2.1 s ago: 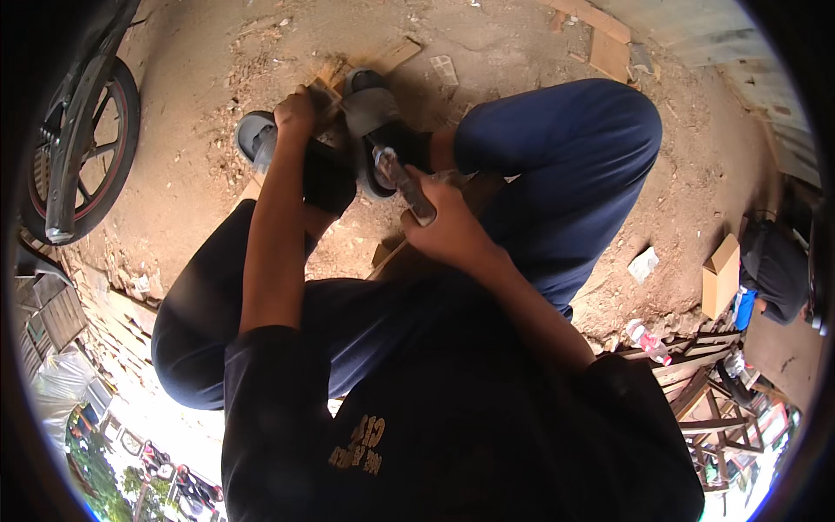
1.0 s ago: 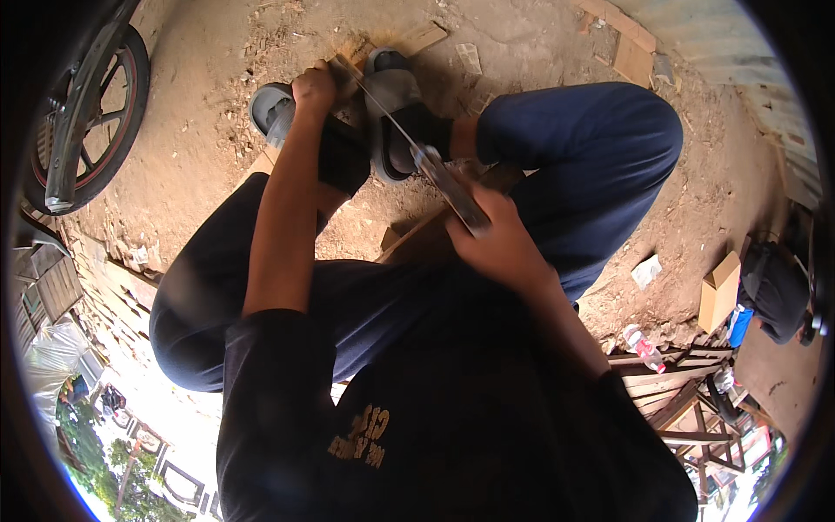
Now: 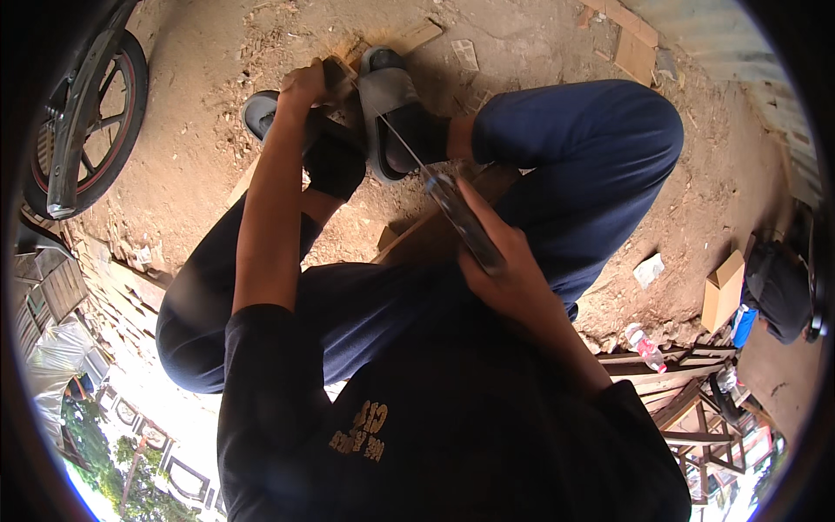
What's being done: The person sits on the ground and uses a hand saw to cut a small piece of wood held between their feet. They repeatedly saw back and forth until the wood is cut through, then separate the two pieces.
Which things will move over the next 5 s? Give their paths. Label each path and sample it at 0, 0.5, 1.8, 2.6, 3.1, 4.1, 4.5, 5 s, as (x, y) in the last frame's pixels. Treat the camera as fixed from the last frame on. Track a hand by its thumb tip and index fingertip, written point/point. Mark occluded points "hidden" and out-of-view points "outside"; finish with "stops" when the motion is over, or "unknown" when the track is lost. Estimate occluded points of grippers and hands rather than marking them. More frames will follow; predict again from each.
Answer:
hand saw with dark handle: (431, 177) (404, 142) (421, 158) (463, 201) (433, 170) (452, 197) (453, 192) (419, 136)
left hand: (337, 96)/(313, 72) (336, 110)/(320, 75) (349, 107)/(330, 73) (349, 85)/(335, 75) (345, 87)/(331, 77) (349, 99)/(323, 79) (347, 95)/(321, 78) (354, 94)/(329, 76)
right hand: (462, 244)/(456, 186) (443, 212)/(437, 155) (450, 226)/(452, 173) (495, 271)/(492, 208) (471, 236)/(470, 178) (475, 260)/(474, 205) (476, 260)/(474, 205) (458, 204)/(449, 155)

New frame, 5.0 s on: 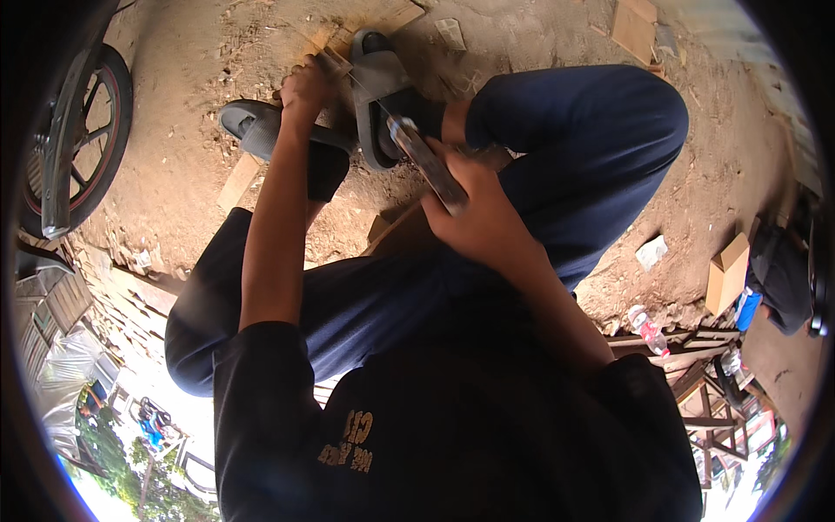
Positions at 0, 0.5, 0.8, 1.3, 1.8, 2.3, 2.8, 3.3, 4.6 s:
hand saw with dark handle: (397, 125) (407, 136) (393, 116) (452, 205) (426, 176) (427, 165) (461, 216) (404, 132) (455, 199)
right hand: (442, 196)/(431, 143) (452, 204)/(441, 151) (436, 189)/(425, 138) (489, 287)/(482, 231) (468, 258)/(457, 197) (483, 242)/(466, 186) (497, 302)/(493, 246) (462, 218)/(448, 164) (489, 273)/(483, 205)

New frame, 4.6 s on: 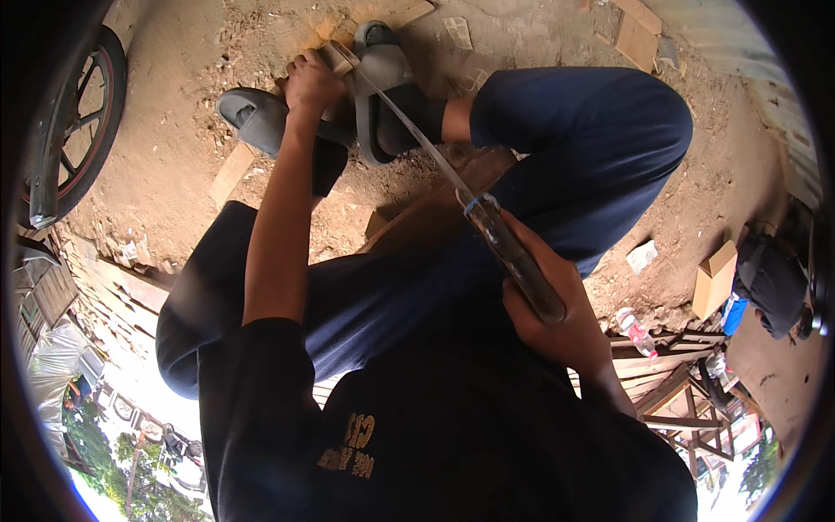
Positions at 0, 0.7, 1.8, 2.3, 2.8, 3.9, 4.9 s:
hand saw with dark handle: (468, 197) (463, 197) (470, 195) (414, 127) (451, 162) (422, 135) (441, 151)
right hand: (499, 274)/(497, 205) (491, 264)/(487, 202) (496, 257)/(489, 200) (464, 208)/(454, 153) (495, 249)/(492, 188) (464, 207)/(457, 151) (478, 237)/(474, 178)

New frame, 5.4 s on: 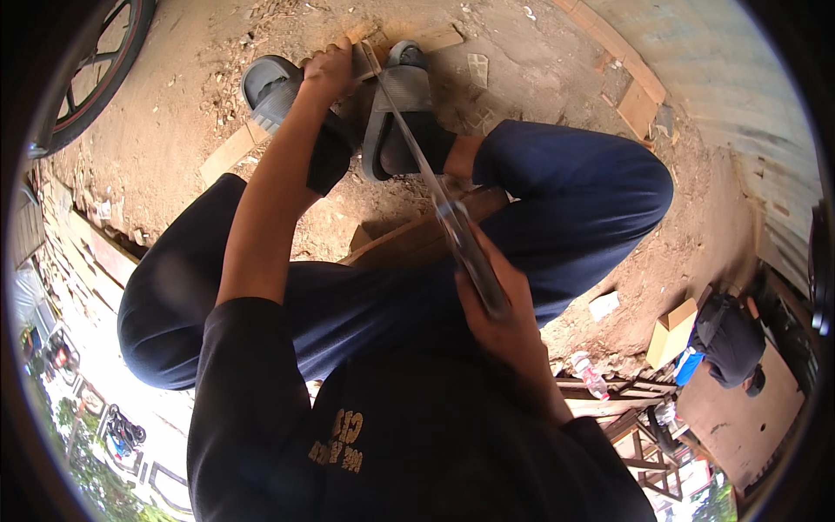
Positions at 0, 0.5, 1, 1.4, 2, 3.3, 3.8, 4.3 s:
hand saw with dark handle: (442, 202) (435, 183) (438, 208) (431, 202) (461, 223) (425, 154) (458, 220) (427, 137)
right hand: (464, 275)/(472, 220) (452, 252)/(467, 188) (456, 290)/(464, 234) (452, 272)/(457, 219) (470, 289)/(479, 229) (445, 230)/(450, 173) (474, 293)/(479, 241) (454, 226)/(456, 170)

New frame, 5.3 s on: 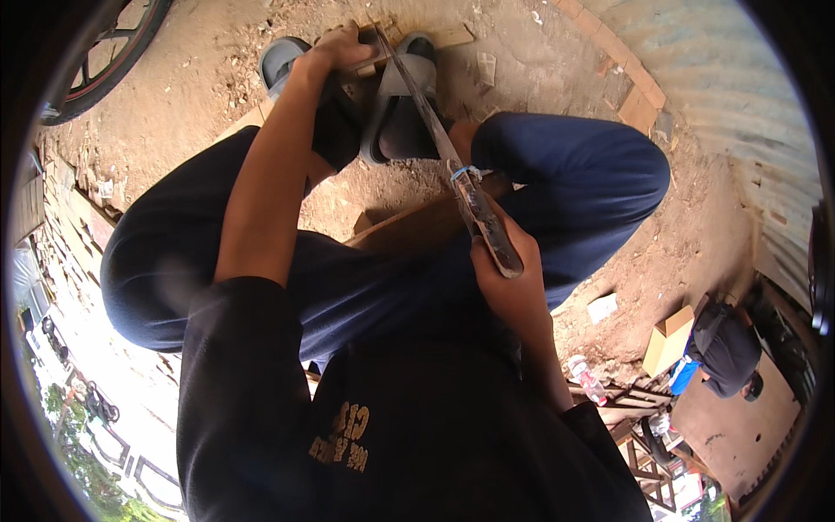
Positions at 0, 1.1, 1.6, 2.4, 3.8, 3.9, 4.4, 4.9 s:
hand saw with dark handle: (458, 171) (446, 158) (439, 179) (424, 151) (437, 136) (458, 187) (436, 140) (436, 144)
left hand: (375, 53)/(350, 31) (358, 30)/(357, 34) (345, 23)/(338, 34) (347, 15)/(334, 29) (348, 24)/(334, 32) (347, 20)/(333, 29) stops
right hand: (479, 245)/(482, 199) (468, 223)/(463, 174) (462, 250)/(460, 210) (429, 227)/(440, 173) (441, 208)/(451, 154) (458, 254)/(470, 198) (446, 220)/(454, 161) (445, 205)/(456, 155)

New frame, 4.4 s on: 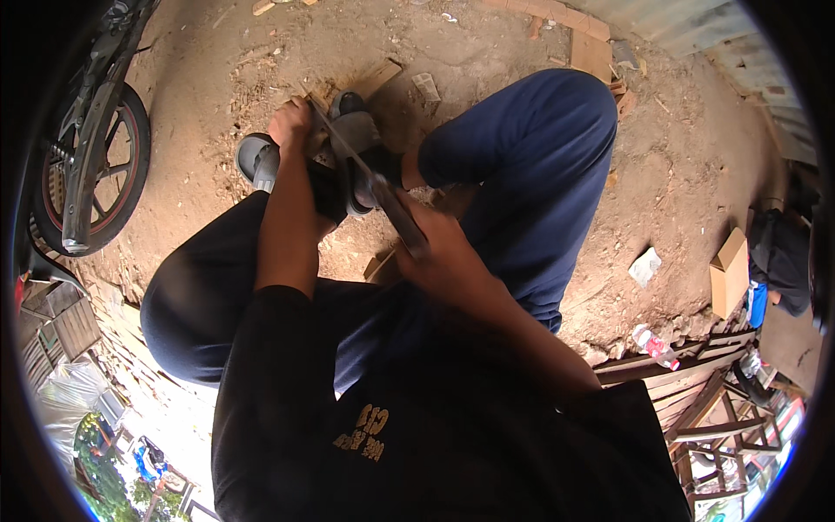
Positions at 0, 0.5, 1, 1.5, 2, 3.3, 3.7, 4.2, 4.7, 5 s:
hand saw with dark handle: (373, 179) (378, 181) (399, 208) (376, 168) (398, 209) (406, 214) (402, 220) (380, 160) (411, 229) (401, 208)
right hand: (408, 242)/(397, 189) (406, 229)/(399, 183) (429, 277)/(425, 230) (402, 229)/(393, 183) (428, 283)/(425, 237) (429, 275)/(422, 227) (428, 285)/(421, 242) (405, 225)/(398, 178) (435, 287)/(427, 246) (426, 266)/(418, 222)

